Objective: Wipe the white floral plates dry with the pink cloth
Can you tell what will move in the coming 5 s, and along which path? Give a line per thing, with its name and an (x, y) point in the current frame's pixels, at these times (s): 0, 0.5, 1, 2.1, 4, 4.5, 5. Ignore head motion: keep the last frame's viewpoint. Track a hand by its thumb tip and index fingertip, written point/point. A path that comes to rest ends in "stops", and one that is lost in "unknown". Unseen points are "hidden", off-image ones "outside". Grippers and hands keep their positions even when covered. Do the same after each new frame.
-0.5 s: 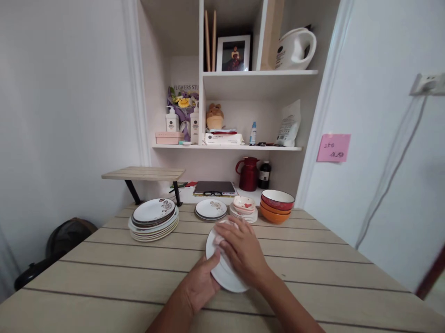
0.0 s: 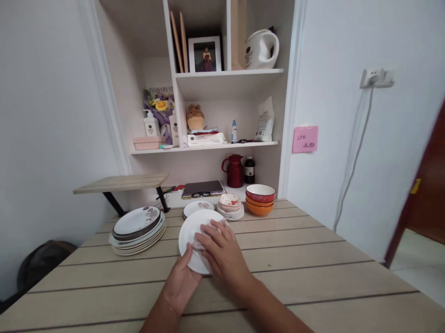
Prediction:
white floral plate: (204, 241) (180, 232) (192, 228) (252, 225) (236, 242) (234, 242) (230, 248)
pink cloth: (202, 242) (209, 265) (201, 289) (205, 290) (188, 269) (185, 270) (194, 288)
left hand: (192, 245)/(199, 230) (177, 238)/(177, 225) (194, 250)/(192, 236) (207, 255)/(198, 241) (189, 264)/(189, 262) (184, 267)/(189, 257) outside/(201, 279)
right hand: (206, 250)/(196, 236) (213, 246)/(209, 230) (237, 228)/(220, 220) (255, 228)/(257, 219) (241, 240)/(244, 235) (239, 241)/(241, 236) (235, 245)/(236, 239)

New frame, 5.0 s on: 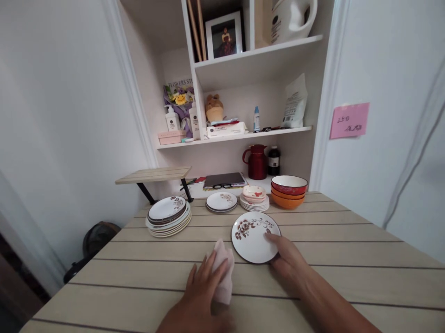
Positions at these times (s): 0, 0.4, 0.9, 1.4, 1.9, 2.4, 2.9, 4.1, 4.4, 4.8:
white floral plate: (256, 238) (253, 237) (246, 242) (247, 237) (245, 237) (243, 243) (244, 247) (236, 259) (245, 243) (235, 260)
pink cloth: (223, 270) (224, 266) (233, 246) (247, 250) (253, 258) (194, 222) (245, 243) (234, 235) (230, 239) (238, 236)
left hand: (229, 322)/(229, 263) (225, 285)/(230, 271) (234, 258)/(227, 234) (236, 260)/(257, 250) (246, 270)/(265, 265) (188, 229)/(199, 216) (246, 267)/(256, 241) (234, 248)/(244, 241) (230, 250)/(236, 244) (240, 258)/(251, 248)
right hand: (262, 235)/(262, 229) (260, 236)/(260, 230) (255, 229)/(249, 231) (259, 224)/(248, 226) (257, 222)/(242, 225) (256, 225)/(247, 228) (253, 225)/(244, 228) (246, 228)/(233, 233) (257, 223)/(245, 228) (246, 230)/(232, 236)

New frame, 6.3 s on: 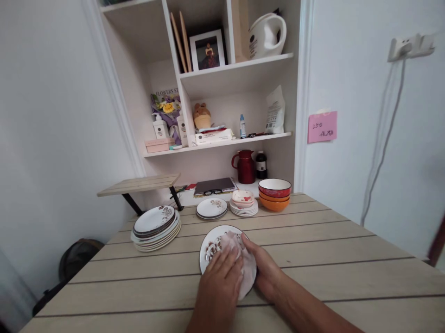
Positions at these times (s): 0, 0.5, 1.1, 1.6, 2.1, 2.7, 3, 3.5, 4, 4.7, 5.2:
white floral plate: (227, 262) (235, 252) (234, 253) (228, 252) (233, 250) (227, 266) (225, 274) (226, 260) (225, 262) (225, 265) (225, 268)
pink cloth: (238, 259) (221, 255) (219, 251) (244, 269) (236, 264) (230, 261) (214, 255) (234, 268) (230, 261) (223, 253) (227, 250)
left hand: (240, 277)/(248, 260) (224, 268)/(226, 251) (225, 265)/(227, 245) (256, 294)/(256, 264) (236, 283)/(237, 251) (224, 270)/(231, 263) (213, 258)/(213, 256) (222, 263)/(225, 255) (232, 276)/(241, 269) (226, 270)/(235, 260) (221, 264)/(233, 251)
right hand: (239, 235)/(225, 243) (244, 233)/(235, 235) (242, 234)/(234, 236) (240, 235)/(230, 243) (245, 233)/(235, 235) (237, 237)/(226, 244) (233, 239)/(223, 248) (238, 236)/(225, 244) (236, 235)/(222, 244) stops

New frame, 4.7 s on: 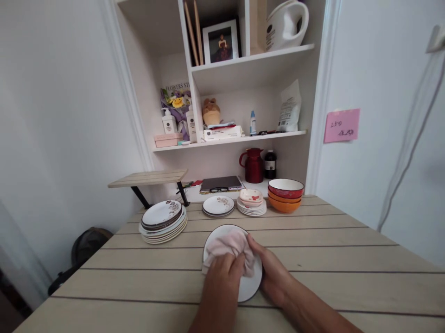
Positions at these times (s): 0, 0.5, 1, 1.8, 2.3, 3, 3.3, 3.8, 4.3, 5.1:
white floral plate: (232, 263) (232, 265) (231, 269) (226, 278) (237, 253) (240, 250) (231, 258) (243, 249) (238, 256) (240, 251)
pink cloth: (230, 251) (235, 248) (239, 253) (225, 247) (250, 267) (244, 269) (245, 267) (250, 275) (232, 261) (243, 267)
left hand: (233, 268)/(242, 258) (228, 261)/(241, 249) (237, 266)/(244, 251) (223, 262)/(229, 244) (248, 285)/(251, 265) (246, 283)/(252, 265) (238, 284)/(249, 255) (256, 296)/(255, 266) (228, 279)/(230, 250) (234, 283)/(232, 253)
right hand: (245, 235)/(231, 244) (243, 236)/(229, 243) (242, 237)/(228, 244) (238, 241)/(222, 248) (250, 232)/(234, 243) (253, 232)/(238, 239) (244, 237)/(228, 250) (254, 231)/(238, 238) (250, 234)/(238, 238) (252, 233)/(242, 237)

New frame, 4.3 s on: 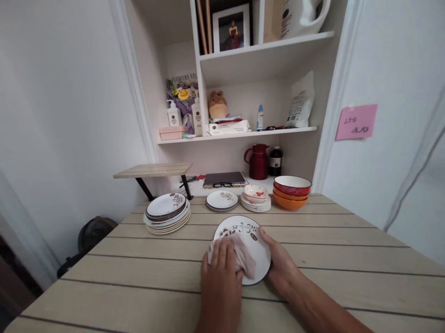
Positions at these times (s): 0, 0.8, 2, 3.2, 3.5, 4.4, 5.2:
white floral plate: (242, 250) (244, 245) (235, 268) (236, 261) (234, 273) (236, 264) (246, 238)
pink cloth: (236, 253) (246, 260) (234, 258) (246, 266) (225, 255) (229, 261) (242, 244)
left hand: (231, 271)/(234, 244) (238, 275)/(236, 246) (221, 265)/(221, 246) (238, 272)/(245, 255) (223, 258)/(225, 239) (221, 261)/(224, 240) (227, 253)/(233, 236)
right hand: (255, 228)/(242, 232) (257, 227)/(246, 231) (243, 236)/(232, 243) (248, 232)/(233, 242) (242, 236)/(226, 244) (246, 234)/(232, 240) (262, 225)/(246, 226)

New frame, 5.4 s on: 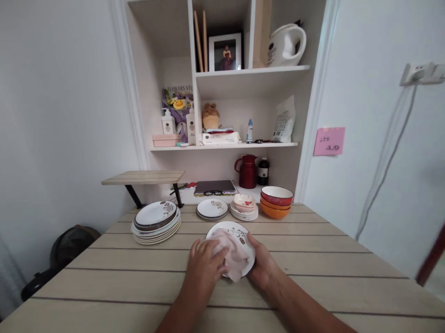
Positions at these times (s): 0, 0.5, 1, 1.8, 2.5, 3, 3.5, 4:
white floral plate: (230, 249) (218, 249) (217, 256) (216, 261) (217, 252) (224, 248) (218, 260) (223, 247)
pink cloth: (230, 253) (230, 250) (227, 254) (218, 238) (237, 264) (232, 261) (224, 241) (235, 260)
left hand: (222, 267)/(228, 252) (229, 260)/(234, 252) (228, 250)/(231, 245) (224, 255)/(231, 242) (234, 266)/(245, 262) (225, 260)/(229, 254) (222, 258)/(233, 240) (227, 268)/(236, 254)
right hand: (243, 233)/(229, 236) (232, 232)/(220, 238) (233, 231)/(221, 238) (233, 233)/(219, 239) (234, 232)/(223, 247) (238, 231)/(223, 236) (233, 233)/(220, 238) (238, 230)/(223, 236)

